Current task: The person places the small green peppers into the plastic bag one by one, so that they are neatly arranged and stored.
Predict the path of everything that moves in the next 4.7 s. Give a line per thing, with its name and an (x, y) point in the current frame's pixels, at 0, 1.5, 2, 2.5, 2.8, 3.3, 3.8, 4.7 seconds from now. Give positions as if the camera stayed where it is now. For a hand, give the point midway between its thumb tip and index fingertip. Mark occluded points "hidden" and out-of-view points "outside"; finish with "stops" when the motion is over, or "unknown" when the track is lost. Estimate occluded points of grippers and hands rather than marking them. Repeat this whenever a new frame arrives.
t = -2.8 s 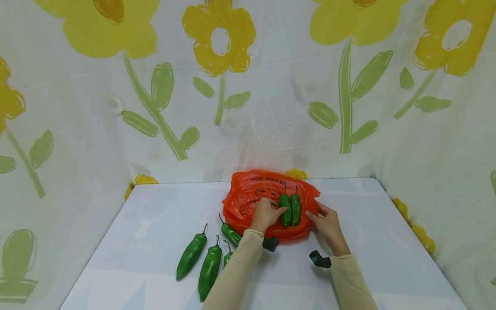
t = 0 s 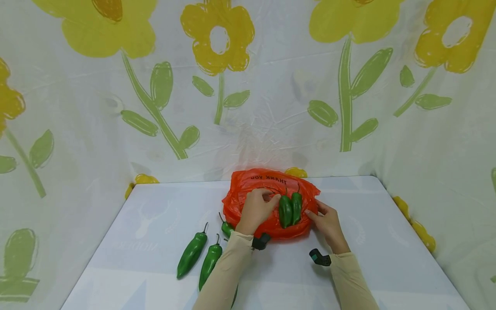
left hand: (277, 196) (220, 197) (205, 203) (199, 207) (198, 212) (191, 225) (184, 238) (191, 250)

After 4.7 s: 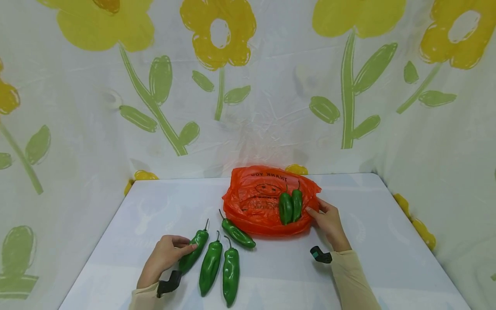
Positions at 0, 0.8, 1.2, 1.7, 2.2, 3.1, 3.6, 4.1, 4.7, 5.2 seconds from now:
green pepper: (193, 251) (192, 250) (191, 246) (194, 240) (200, 232) (214, 219) (222, 214) (229, 209) (239, 204) (245, 202)
left hand: (192, 246) (189, 247) (188, 241) (190, 234) (195, 226) (209, 213) (218, 206) (225, 203) (236, 197) (241, 195)

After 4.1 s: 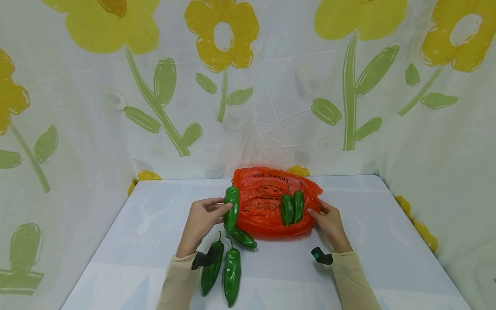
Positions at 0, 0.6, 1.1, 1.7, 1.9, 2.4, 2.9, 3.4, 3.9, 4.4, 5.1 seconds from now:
green pepper: (231, 208) (241, 204) (246, 201) (252, 199) (253, 198) (260, 195) (267, 196) (271, 199) (273, 201) (275, 204) (277, 206)
left hand: (227, 203) (238, 197) (243, 195) (249, 193) (251, 192) (257, 188) (263, 190) (268, 194) (271, 197) (271, 201) (273, 205)

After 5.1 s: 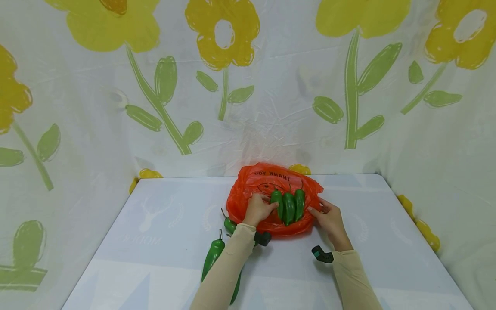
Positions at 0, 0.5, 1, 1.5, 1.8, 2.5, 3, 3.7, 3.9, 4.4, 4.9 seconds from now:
left hand: (274, 204) (274, 205) (275, 205) (276, 205) (276, 205) (277, 206) (273, 196) (254, 192) (244, 194) (218, 202) (204, 218)

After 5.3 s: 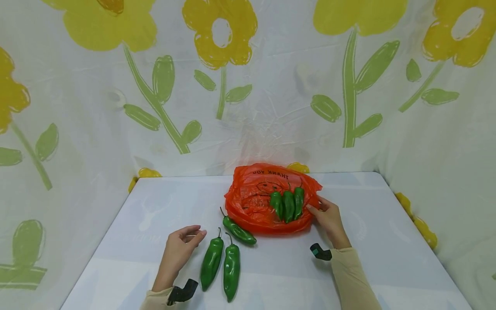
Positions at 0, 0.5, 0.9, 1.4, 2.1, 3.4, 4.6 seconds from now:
green pepper: (212, 263) (212, 263) (212, 263) (212, 263) (211, 262) (207, 254) (218, 228)
left hand: (201, 230) (203, 239) (206, 245) (209, 251) (211, 258) (206, 249) (217, 223)

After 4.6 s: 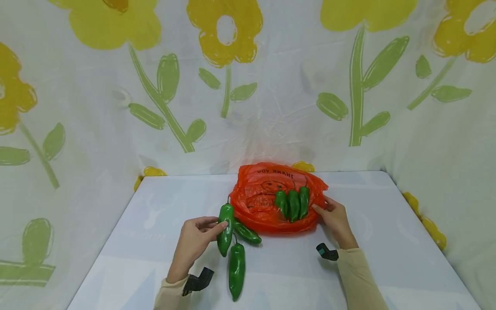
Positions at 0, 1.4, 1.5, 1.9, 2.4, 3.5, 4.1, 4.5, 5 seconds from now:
green pepper: (225, 229) (239, 201) (240, 200) (244, 197) (251, 192) (259, 189) (262, 189) (264, 190) (265, 193)
left hand: (222, 222) (236, 197) (237, 195) (241, 191) (248, 187) (257, 184) (259, 185) (262, 186) (263, 190)

